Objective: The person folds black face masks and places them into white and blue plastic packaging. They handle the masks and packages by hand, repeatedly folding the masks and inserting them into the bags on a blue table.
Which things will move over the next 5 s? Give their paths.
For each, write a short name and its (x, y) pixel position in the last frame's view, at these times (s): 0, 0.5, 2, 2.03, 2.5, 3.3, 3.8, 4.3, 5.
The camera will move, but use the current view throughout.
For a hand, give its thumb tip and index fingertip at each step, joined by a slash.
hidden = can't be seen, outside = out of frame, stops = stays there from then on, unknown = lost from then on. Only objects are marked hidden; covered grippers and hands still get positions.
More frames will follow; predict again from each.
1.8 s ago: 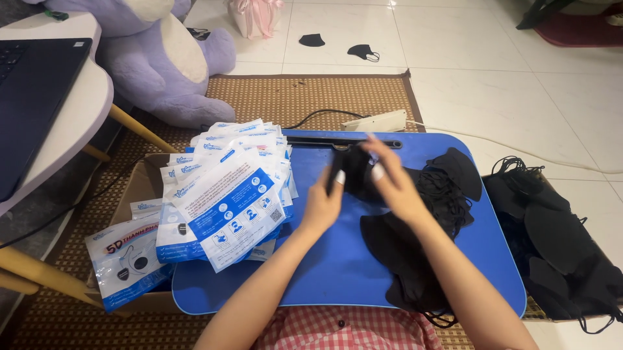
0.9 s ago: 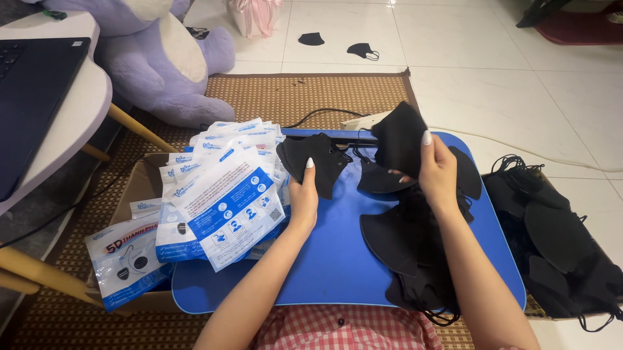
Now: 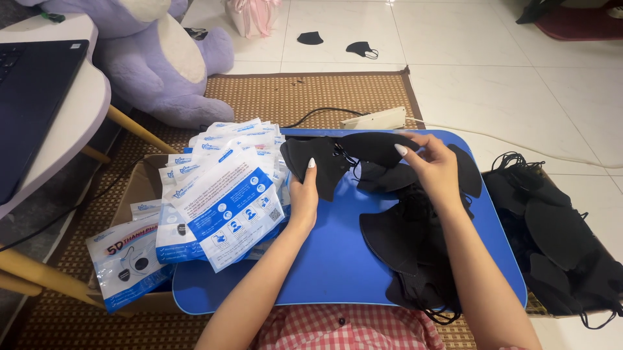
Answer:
stack of black face masks: (314, 162) (349, 192) (322, 163) (322, 164) (331, 168) (345, 178) stops
single black face mask: (376, 149) (371, 200) hidden hidden hidden hidden hidden hidden hidden
single black face mask: (386, 178) hidden (389, 143) (387, 146) (382, 190) hidden hidden hidden hidden
single black face mask: (466, 169) (466, 169) (466, 169) (466, 169) (466, 169) (466, 169) (454, 166) (417, 136) (386, 150)
left hand: (312, 159)/(309, 163) (359, 170)/(358, 183) (316, 158)/(307, 163) (317, 158)/(307, 163) (328, 166)/(315, 173) (341, 169)/(344, 178) (340, 168)/(342, 179) (339, 171)/(340, 177) (335, 168)/(336, 173)
right hand: (400, 149)/(405, 145) (372, 170)/(369, 162) (408, 149)/(405, 138) (409, 149)/(404, 135) (399, 165)/(393, 163) (442, 148)/(455, 134) (464, 170)/(485, 161) (458, 143)/(450, 131) (415, 143)/(420, 140)

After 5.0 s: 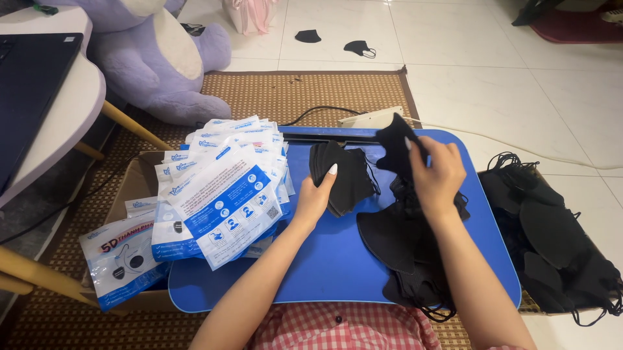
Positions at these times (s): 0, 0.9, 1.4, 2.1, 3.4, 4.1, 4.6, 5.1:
stack of black face masks: (342, 176) (351, 171) (350, 169) (325, 158) (354, 162) (329, 160) stops
left hand: (333, 166)/(334, 172) (359, 199)/(347, 162) (347, 191)/(350, 161) (326, 159)/(318, 158) (316, 176)/(307, 159) (324, 162)/(324, 162) (326, 163)/(321, 162) (325, 163)/(318, 161)
right hand: (414, 142)/(419, 139) (337, 197)/(357, 149) (337, 197)/(351, 150) (365, 164)/(391, 144) (372, 175)/(372, 174) (394, 149)/(397, 136) (456, 143)/(444, 122) (404, 145)/(398, 123)

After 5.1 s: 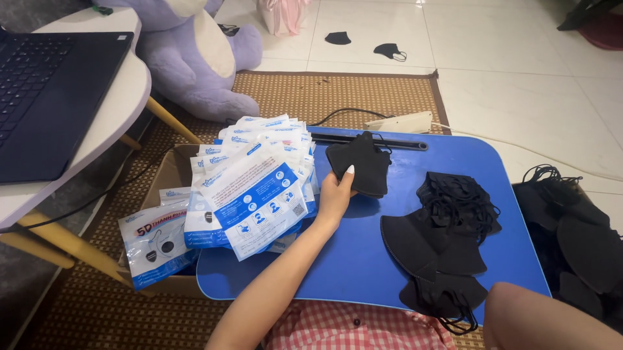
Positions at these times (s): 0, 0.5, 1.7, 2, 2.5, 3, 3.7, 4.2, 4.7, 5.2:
stack of black face masks: (360, 165) (362, 169) (366, 165) (370, 160) stops
left hand: (354, 166)/(346, 164) (351, 160)/(343, 161) (361, 166)/(362, 153) (360, 165)/(361, 153) (363, 165)/(360, 150) stops
right hand: (441, 154)/(437, 131) (404, 159)/(399, 130) (390, 173)/(390, 145) (383, 179)/(375, 155) (368, 188)/(374, 152) (394, 178)/(383, 149) (368, 188)/(381, 149) (372, 185)/(375, 152) (377, 184)/(376, 151) (369, 189)/(374, 153)

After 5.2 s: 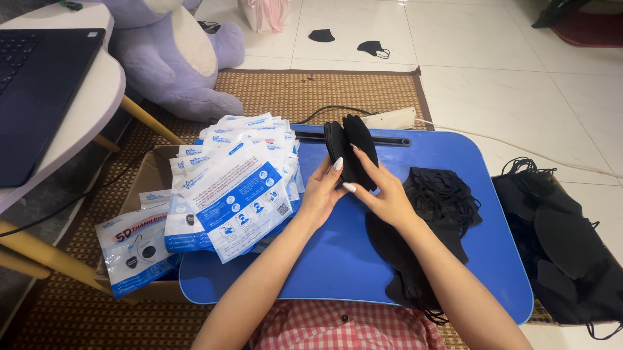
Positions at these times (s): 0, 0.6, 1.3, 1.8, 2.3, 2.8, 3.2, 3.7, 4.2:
right hand: (351, 184)/(355, 147) (372, 174)/(361, 144) (356, 180)/(357, 147) (349, 185)/(358, 144) (365, 176)/(359, 147) (350, 185)/(352, 151) (363, 177)/(356, 151) (353, 183)/(352, 151) (348, 191)/(353, 149)

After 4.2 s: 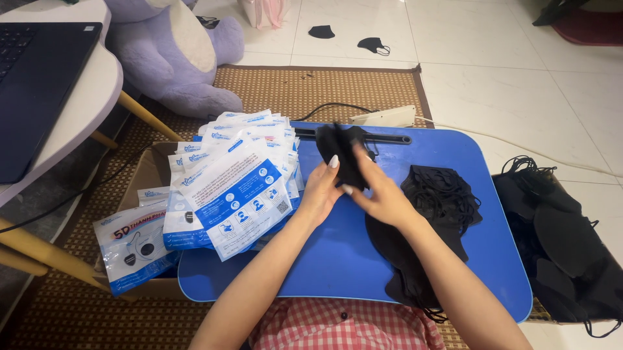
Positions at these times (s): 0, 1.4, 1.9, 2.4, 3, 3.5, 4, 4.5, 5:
stack of black face masks: (344, 154) (355, 162) (358, 161) (361, 149) (344, 150) (346, 150) (362, 151) (382, 139) (347, 152)
left hand: (341, 159)/(343, 148) (338, 176)/(330, 157) (338, 181)/(336, 162) (352, 164)/(342, 155) (338, 166)/(333, 154) (355, 164)/(346, 152) (345, 157)/(322, 150) (339, 162)/(330, 154) (347, 153)/(345, 150)
right hand: (348, 189)/(354, 146) (367, 173)/(372, 153) (369, 173)/(373, 150) (380, 154)/(372, 152) (393, 155)/(391, 142) (356, 183)/(353, 149) (385, 157)/(381, 141) (402, 152)/(405, 135) (352, 182)/(348, 155)

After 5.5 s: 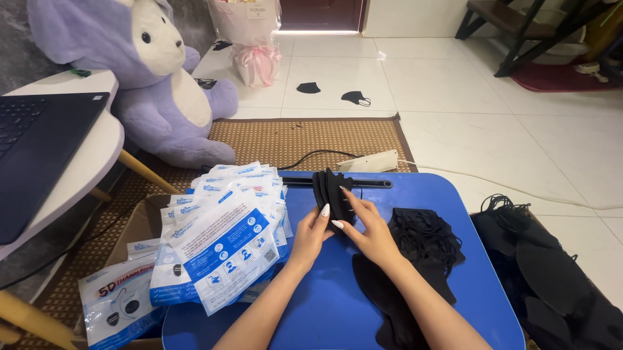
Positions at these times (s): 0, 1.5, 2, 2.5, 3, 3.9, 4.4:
right hand: (337, 222)/(345, 189) (356, 214)/(345, 191) (354, 214)/(350, 185) (338, 224)/(341, 192) (354, 214)/(347, 186) (337, 225)/(342, 190) (360, 214)/(348, 188)

